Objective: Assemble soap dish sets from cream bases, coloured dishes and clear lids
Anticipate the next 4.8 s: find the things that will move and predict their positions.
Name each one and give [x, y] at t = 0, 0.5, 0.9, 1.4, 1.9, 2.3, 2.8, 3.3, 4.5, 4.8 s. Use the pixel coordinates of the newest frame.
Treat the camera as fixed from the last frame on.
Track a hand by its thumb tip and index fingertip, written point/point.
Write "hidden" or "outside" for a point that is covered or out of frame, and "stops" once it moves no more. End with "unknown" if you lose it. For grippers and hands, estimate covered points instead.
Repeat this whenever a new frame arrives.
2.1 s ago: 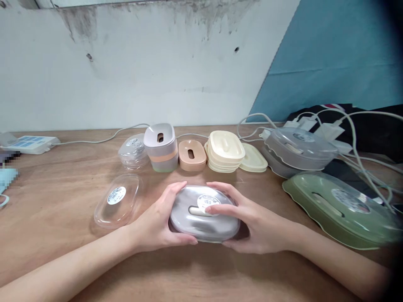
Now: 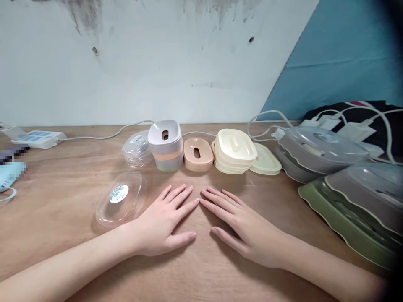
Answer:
cream soap dish base: [265, 159] [265, 159] [265, 159] [265, 159] [268, 178] [231, 210] [202, 206] [204, 207] [204, 229] [206, 241]
peach slotted soap dish: [198, 154] [198, 154] [198, 154] [198, 154] [198, 154] [198, 154] [198, 154] [198, 154] [203, 168] [218, 184]
right hand: [213, 227]/[197, 200] [214, 228]/[198, 202] [221, 222]/[209, 211] [267, 173]/[271, 154] [259, 188]/[276, 200] [231, 244]/[243, 248] [234, 216]/[215, 196] [232, 222]/[216, 192] [206, 190]/[205, 181] [223, 203]/[224, 195]

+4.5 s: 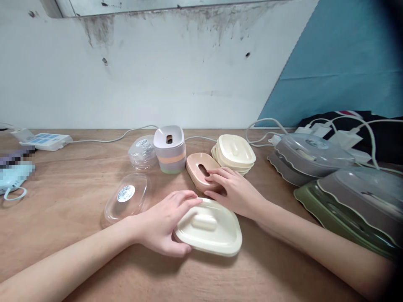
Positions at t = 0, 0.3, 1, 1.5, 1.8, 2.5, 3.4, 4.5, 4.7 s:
cream soap dish base: [207, 226] [208, 236] [203, 205] [207, 222] [206, 200] [208, 200] [212, 199] hidden hidden
peach slotted soap dish: [204, 171] [218, 186] [228, 181] [207, 200] [206, 200] [207, 201] [212, 201] [208, 210] [208, 210]
clear lid with sticker: [127, 198] [127, 198] [127, 198] [127, 198] [127, 198] [127, 198] [160, 186] [207, 205] [207, 205]
left hand: [185, 248]/[206, 204] [182, 254]/[209, 214] [188, 224]/[196, 181] [193, 225]/[190, 176] [195, 224]/[190, 175] [170, 197]/[157, 172] [162, 199]/[161, 173] [190, 232]/[206, 202] [188, 231]/[206, 203]
right hand: [206, 191]/[206, 183] [223, 204]/[224, 196] [242, 204]/[234, 187] [230, 222]/[214, 209] [225, 223]/[214, 190] [227, 224]/[215, 184] [234, 223]/[220, 179] [230, 233]/[218, 181] [229, 234]/[216, 185]

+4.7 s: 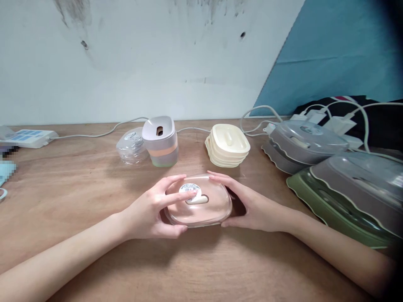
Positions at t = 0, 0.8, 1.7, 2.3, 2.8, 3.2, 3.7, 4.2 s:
peach slotted soap dish: [199, 202] [197, 203] [200, 205] [200, 205] [199, 205] [198, 207] [221, 215] hidden
clear lid with sticker: [197, 198] [196, 198] [200, 202] [200, 201] [199, 201] [198, 203] [222, 209] hidden
left hand: [180, 224]/[197, 196] [181, 226]/[199, 194] [191, 237]/[204, 199] [186, 231]/[205, 202] [187, 234]/[203, 201] [188, 235]/[197, 183] [190, 235]/[191, 178] [187, 232]/[192, 183]
right hand: [221, 225]/[208, 177] [221, 228]/[209, 178] [224, 227]/[213, 182] [223, 227]/[214, 184] [223, 226]/[212, 183] [222, 228]/[210, 183] [244, 245]/[230, 201] unknown

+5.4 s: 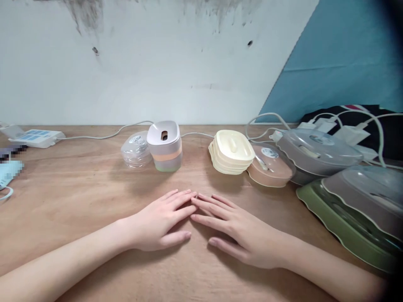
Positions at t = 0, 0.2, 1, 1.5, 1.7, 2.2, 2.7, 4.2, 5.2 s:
cream soap dish base: [234, 146] [234, 146] [234, 146] [234, 146] [233, 146] [242, 135] [194, 201] [198, 210] [198, 210]
left hand: [191, 235]/[199, 207] [187, 227]/[198, 201] unknown
right hand: [211, 243]/[189, 219] [212, 235]/[192, 212] [211, 235]/[193, 212] [237, 176]/[239, 154] [241, 165]/[239, 155] [247, 158]/[243, 157] [227, 210]/[218, 215] [220, 233]/[205, 190] [221, 234]/[205, 190]

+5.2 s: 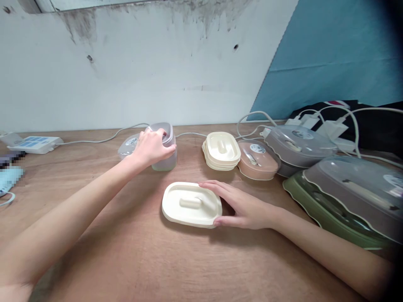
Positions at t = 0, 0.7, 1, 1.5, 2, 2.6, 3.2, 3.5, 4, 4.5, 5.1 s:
cream soap dish base: [191, 205] [192, 205] [194, 207] [193, 208] [202, 205] [200, 208] [190, 189] [190, 194] [190, 195] [190, 200] [191, 201]
lavender slotted soap dish: [161, 134] [168, 120] [183, 175] [181, 179] [188, 187] [189, 188] [189, 189] [190, 194] [190, 195] [191, 201] [191, 201]
left hand: [174, 145]/[166, 137] [176, 142]/[172, 125] [173, 202]/[184, 182] [174, 203]/[186, 183] [175, 211]/[192, 196] [174, 206]/[186, 182] [175, 211]/[182, 175] [175, 216]/[186, 183] [175, 218]/[187, 189] [149, 170]/[156, 156] [141, 155]/[135, 142]
right hand: [212, 225]/[198, 186] [213, 225]/[199, 184] [215, 225]/[201, 178] [213, 225]/[199, 178] [211, 223]/[202, 174] [211, 218]/[202, 187] [211, 211]/[207, 166] [213, 217]/[206, 168] [210, 219]/[197, 186] [214, 223]/[198, 190] [214, 223]/[198, 190]

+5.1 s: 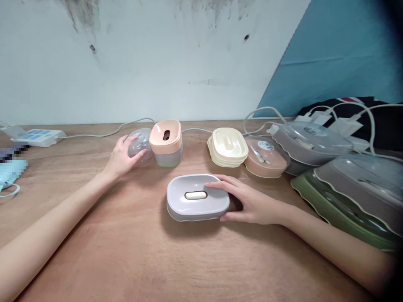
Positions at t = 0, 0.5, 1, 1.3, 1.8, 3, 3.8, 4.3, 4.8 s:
lavender slotted soap dish: [197, 197] [197, 197] [197, 197] [197, 197] [197, 198] [199, 196] [203, 201] [220, 177] [269, 145]
clear lid with sticker: [137, 141] [137, 140] [185, 171] [184, 172] [194, 189] [199, 190] [203, 196] [220, 170] [271, 134]
left hand: [145, 149]/[139, 137] [139, 142]/[133, 133] [176, 197]/[180, 169] [177, 200]/[183, 170] [176, 218]/[192, 188] [183, 216]/[198, 192] [183, 223]/[195, 179] [182, 205]/[182, 162] [181, 207]/[193, 174]
right hand: [220, 220]/[204, 186] [220, 220]/[204, 185] [220, 217]/[212, 167] unknown

